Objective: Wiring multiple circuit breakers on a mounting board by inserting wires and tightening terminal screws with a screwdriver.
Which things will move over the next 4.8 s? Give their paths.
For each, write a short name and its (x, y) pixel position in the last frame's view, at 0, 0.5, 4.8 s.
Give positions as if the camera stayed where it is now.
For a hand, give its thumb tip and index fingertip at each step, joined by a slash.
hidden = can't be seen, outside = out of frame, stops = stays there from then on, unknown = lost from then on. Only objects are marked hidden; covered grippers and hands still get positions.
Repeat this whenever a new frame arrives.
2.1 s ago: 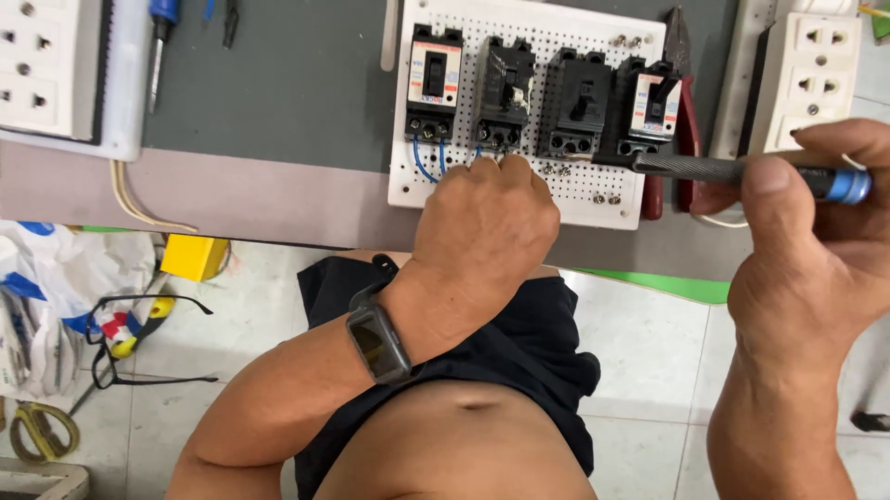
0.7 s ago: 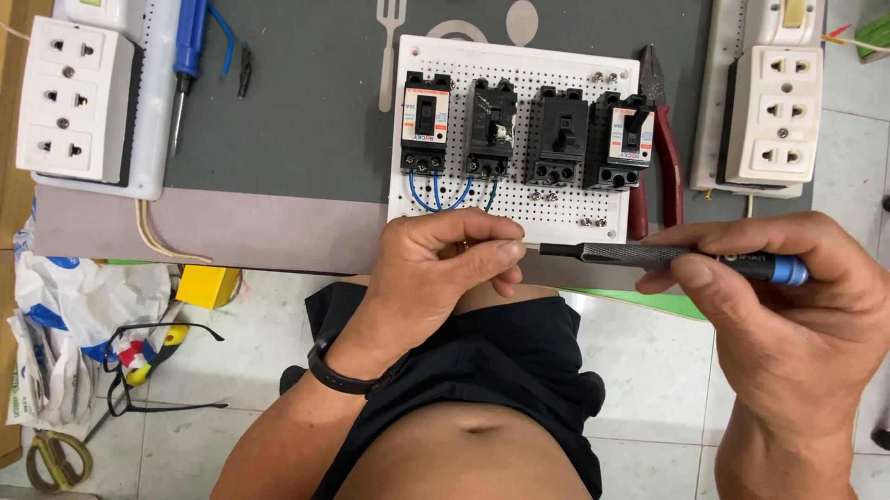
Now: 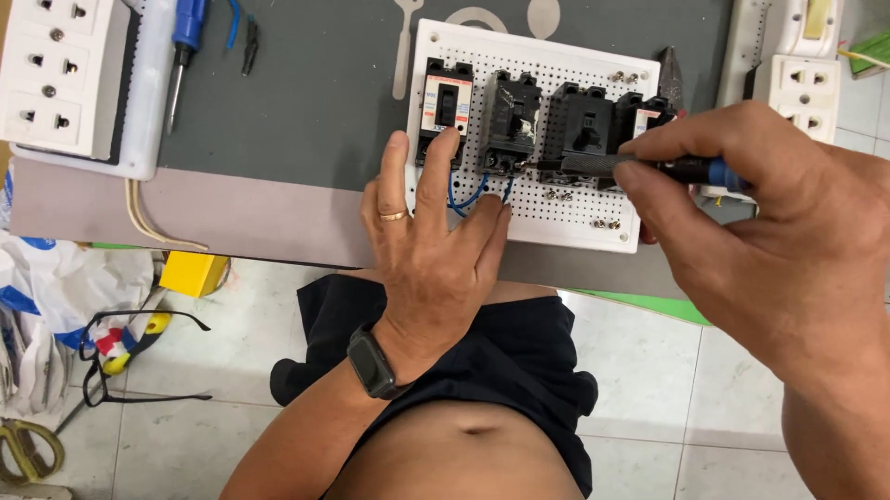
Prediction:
black precision screwdriver with blue cap: (640, 168) (607, 141) (573, 118)
small metal terminal screw: (519, 165) (514, 165) (493, 160)
left hand: (503, 203)/(491, 200) (502, 206)/(493, 202) (491, 189)/(481, 195)
right hand: (631, 166)/(650, 152) (612, 152)/(598, 120) (557, 96)/(551, 52)

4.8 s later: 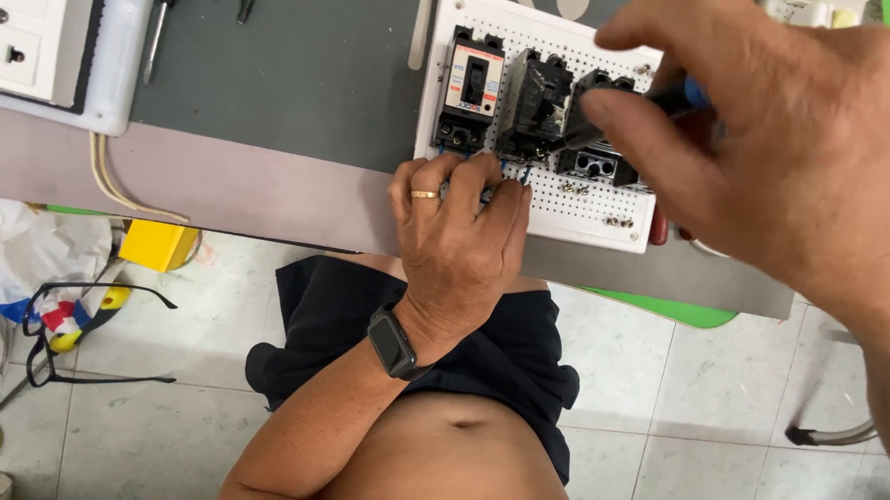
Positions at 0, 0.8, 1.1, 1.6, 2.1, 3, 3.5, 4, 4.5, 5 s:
right hand: (616, 87)/(624, 37) (616, 106)/(680, 108) (620, 132)/(659, 92) (629, 118)/(678, 99) (624, 121)/(681, 107) (667, 138)/(678, 105) (671, 136)/(679, 90) (654, 132)/(667, 72) (639, 130)/(684, 114) (643, 126)/(665, 84)

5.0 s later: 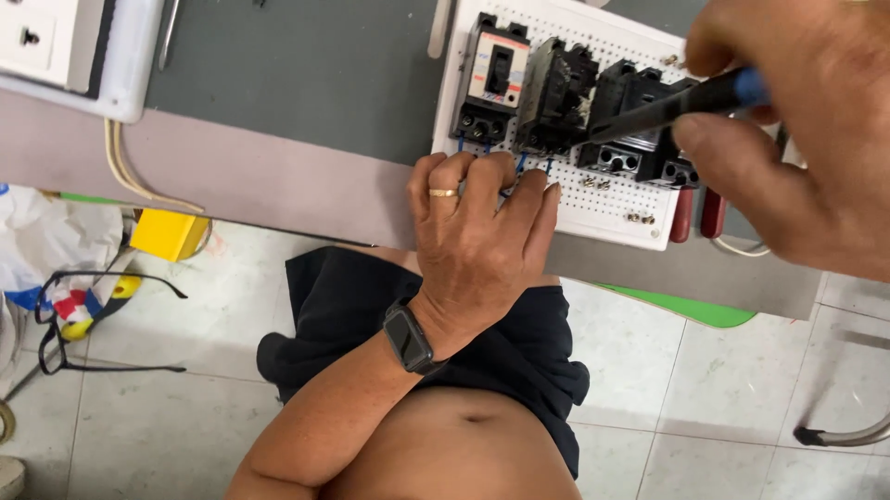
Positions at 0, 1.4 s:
black precision screwdriver with blue cap: (670, 110) (688, 139)
right hand: (677, 116)/(701, 71) (677, 134)/(754, 127)

